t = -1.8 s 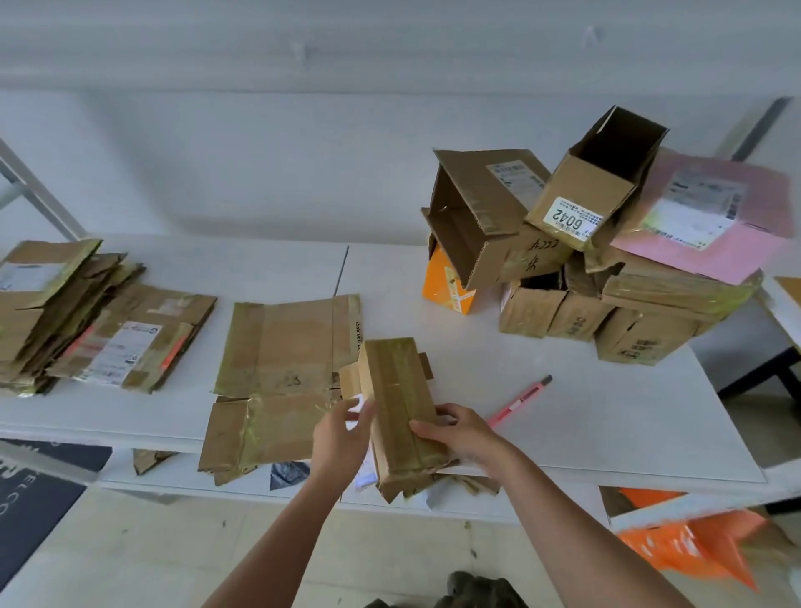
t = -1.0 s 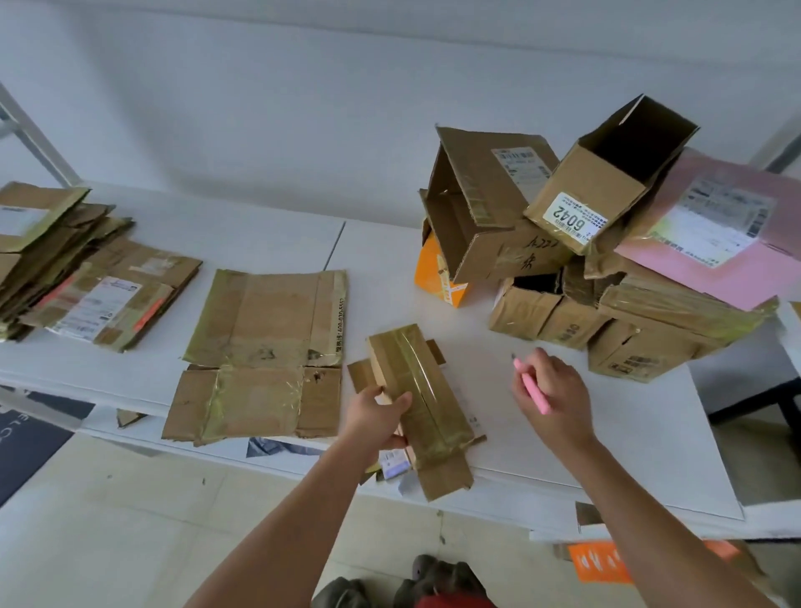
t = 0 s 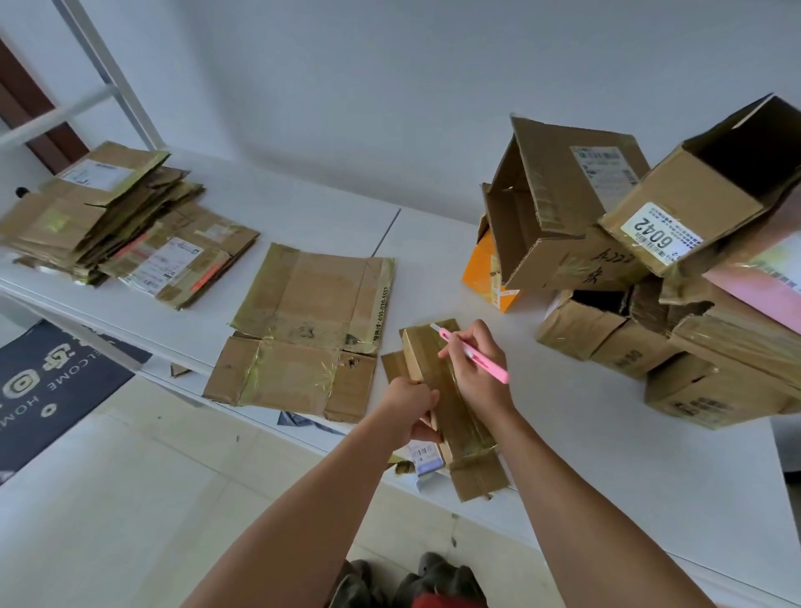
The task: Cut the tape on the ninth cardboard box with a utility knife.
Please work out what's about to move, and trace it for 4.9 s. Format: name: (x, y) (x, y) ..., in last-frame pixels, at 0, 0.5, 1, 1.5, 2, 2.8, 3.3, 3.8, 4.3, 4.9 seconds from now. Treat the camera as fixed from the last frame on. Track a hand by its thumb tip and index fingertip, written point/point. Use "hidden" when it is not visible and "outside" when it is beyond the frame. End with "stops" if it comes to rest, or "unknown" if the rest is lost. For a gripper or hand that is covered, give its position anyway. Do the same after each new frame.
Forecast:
small taped brown cardboard box: (447, 396) (447, 398) (447, 397) (449, 397) (463, 402) (512, 404) stops
pink utility knife: (472, 353) (465, 361) (476, 382) (528, 478) (617, 528) (730, 528) (682, 499) (668, 490) (656, 513) (704, 543)
left hand: (435, 397)/(431, 400) (435, 397)/(433, 400) (434, 397)/(431, 401) (433, 397)/(429, 401) (444, 398)/(430, 302) (519, 405)/(520, 357) (515, 412)/(520, 361) (516, 411)/(519, 359) (513, 412)/(516, 360) (540, 402)/(488, 356)
right hand: (450, 338)/(455, 346) (445, 340)/(453, 348) (451, 361)/(460, 367) (485, 433)/(499, 455) (560, 474)/(561, 483) (676, 471)/(660, 487) (631, 444)/(623, 449) (616, 436)/(611, 445) (598, 459)/(604, 472) (638, 476)/(637, 486)

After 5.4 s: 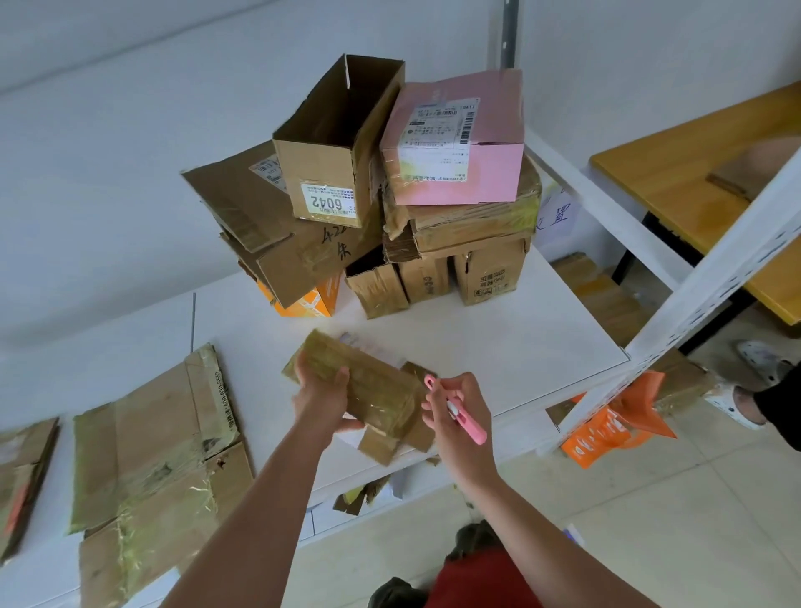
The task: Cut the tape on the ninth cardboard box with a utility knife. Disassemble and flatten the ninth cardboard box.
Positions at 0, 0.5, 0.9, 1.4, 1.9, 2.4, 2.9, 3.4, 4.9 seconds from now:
small taped brown cardboard box: (363, 390) (362, 390) (359, 390) (357, 389) (354, 394) (357, 395) (359, 395) (363, 396) (312, 440)
pink utility knife: (456, 410) (455, 393) (456, 374) (451, 377) (452, 387) (460, 407) (468, 422) (489, 366) (468, 365)
left hand: (342, 369)/(306, 349) (348, 369)/(302, 352) (349, 391)/(326, 352) (349, 395)/(327, 351) (348, 394)/(328, 351) (348, 396)/(331, 351) (349, 394)/(330, 351) (351, 397)/(330, 353) (300, 442)/(263, 415)
right hand: (434, 381)/(439, 393) (434, 368)/(437, 376) (429, 353)/(433, 362) (424, 356)/(429, 365) (424, 370)/(429, 378) (430, 389)/(438, 397) (438, 408)/(447, 419) (485, 380)/(487, 337) (304, 432)/(312, 395)

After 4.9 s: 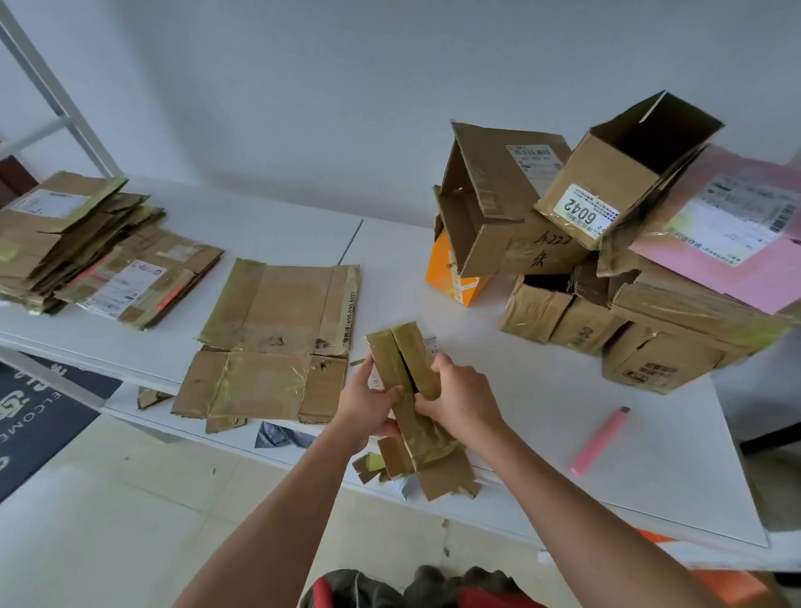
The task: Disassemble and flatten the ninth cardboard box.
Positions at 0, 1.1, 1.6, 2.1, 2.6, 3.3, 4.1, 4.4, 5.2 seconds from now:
small taped brown cardboard box: (411, 399) (427, 395) (424, 394) (421, 391) (416, 393) (398, 367) (416, 371) (430, 360) (449, 393)
left hand: (400, 394)/(380, 351) (400, 389)/(378, 350) (400, 381)/(394, 353) (418, 375)/(390, 358) (380, 388)/(387, 362) (382, 370)/(318, 329) (338, 387)/(376, 309) (354, 383)/(386, 309) (389, 429)/(424, 409)
right hand: (412, 387)/(432, 362) (462, 382)/(457, 383) (441, 397)/(455, 369) (444, 391)/(459, 360) (446, 391)/(459, 363) (436, 348)/(409, 310) (451, 370)/(454, 328) (463, 382)/(507, 359) (546, 425)/(528, 399)

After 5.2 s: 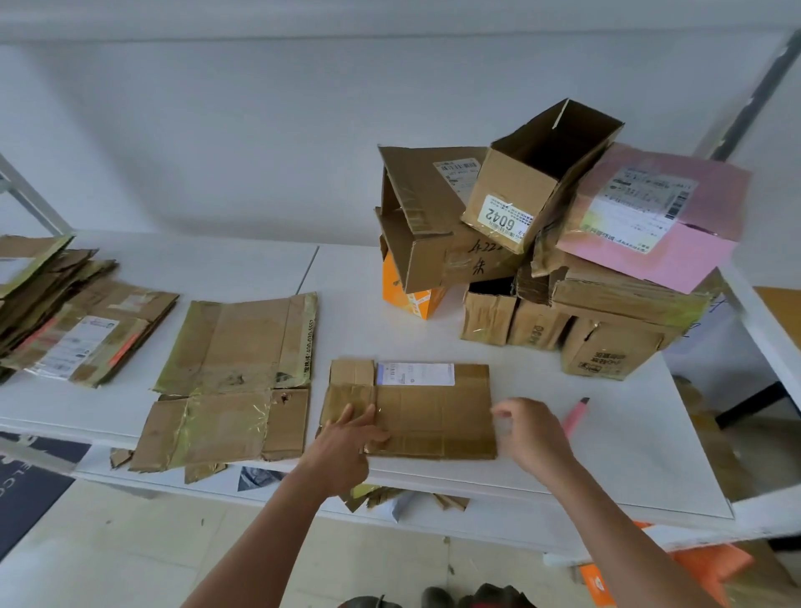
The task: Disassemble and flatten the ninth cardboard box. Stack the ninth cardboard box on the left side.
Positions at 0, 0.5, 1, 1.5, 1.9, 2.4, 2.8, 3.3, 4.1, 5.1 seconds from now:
small taped brown cardboard box: (413, 409) (410, 410) (413, 411) (398, 368) (388, 394) (391, 377) (258, 356) (132, 324) (100, 318) hidden
large flattened cardboard box: (233, 382) (233, 382) (233, 382) (233, 382) (233, 382) (233, 382) (233, 382) (233, 382) (203, 378) (33, 308)
left hand: (355, 454)/(391, 429) (380, 424)/(352, 383) (371, 418)/(327, 391) (333, 351)/(287, 334) (374, 416)/(358, 381) (335, 395)/(345, 371) (161, 369)/(155, 368) (24, 349)/(27, 325) (79, 344)/(103, 323) outside
right hand: (509, 427)/(491, 404) (435, 414)/(438, 377) (431, 419)/(436, 358) (424, 354)/(442, 355) (389, 404)/(397, 367) (411, 368)/(422, 379) (249, 333)/(272, 311) (96, 324)/(128, 301) (188, 337)/(215, 308) (155, 289)/(186, 283)

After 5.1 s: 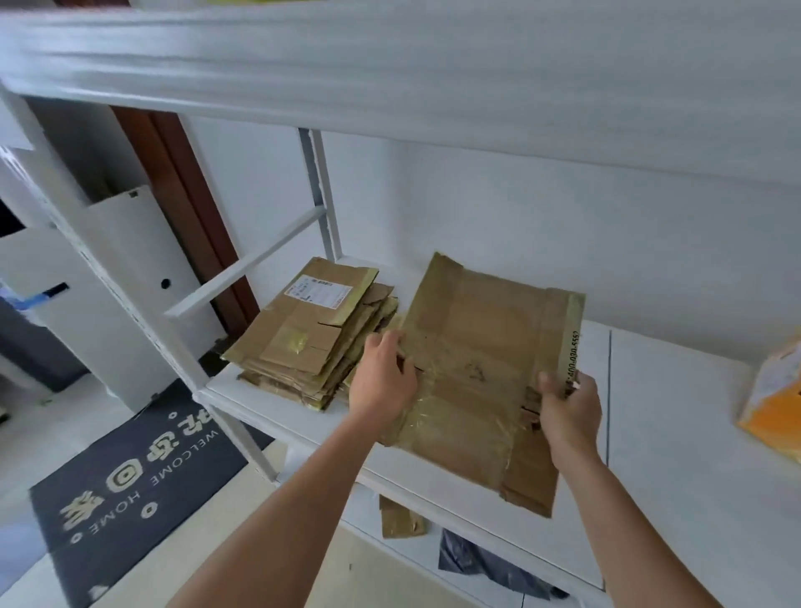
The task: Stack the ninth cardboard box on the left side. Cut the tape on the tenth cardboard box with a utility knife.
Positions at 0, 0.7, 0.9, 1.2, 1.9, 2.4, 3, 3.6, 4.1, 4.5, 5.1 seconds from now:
large flattened cardboard box: (482, 380) (269, 307) (265, 302) (272, 310) outside stops
left hand: (406, 354)/(401, 329) (281, 324)/(289, 310) (284, 333)/(289, 310) (288, 338)/(286, 312) (425, 336)/(439, 303) (793, 463)/(793, 407) outside outside outside outside outside/(765, 541)
right hand: (545, 371)/(563, 367) (352, 321)/(369, 306) (315, 321)/(334, 298) (322, 336)/(342, 317) (475, 371)/(502, 336) outside outside outside outside outside outside

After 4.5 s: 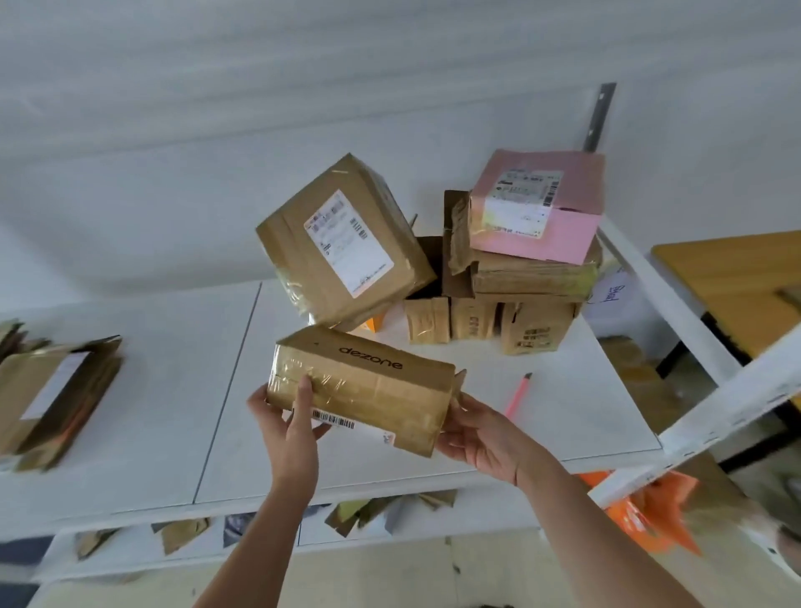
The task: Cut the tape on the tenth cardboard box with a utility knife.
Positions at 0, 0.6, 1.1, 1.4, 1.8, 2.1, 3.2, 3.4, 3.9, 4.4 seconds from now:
pink utility knife: (517, 399) (517, 399) (517, 399) (517, 399) (517, 399) (511, 423) (403, 350) (401, 351) (399, 355) (417, 379)
brown cardboard box with 6042 label: (364, 389) (358, 383) (372, 407) (395, 402) (400, 399) (400, 399) (407, 406) stops
left hand: (304, 375)/(285, 381) (303, 384)/(289, 405) (327, 386)/(303, 381) (381, 384)/(354, 364) (383, 382)/(357, 358) (382, 381)/(352, 359) (383, 395)/(354, 372) stops
right hand: (445, 408)/(428, 399) (431, 382)/(421, 401) (412, 379)/(422, 368) (424, 393)/(433, 411) (461, 389)/(461, 397) (520, 422)/(518, 406) (384, 346)/(381, 345) (381, 348)/(379, 345) (379, 352)/(379, 349) (393, 377)/(393, 379)

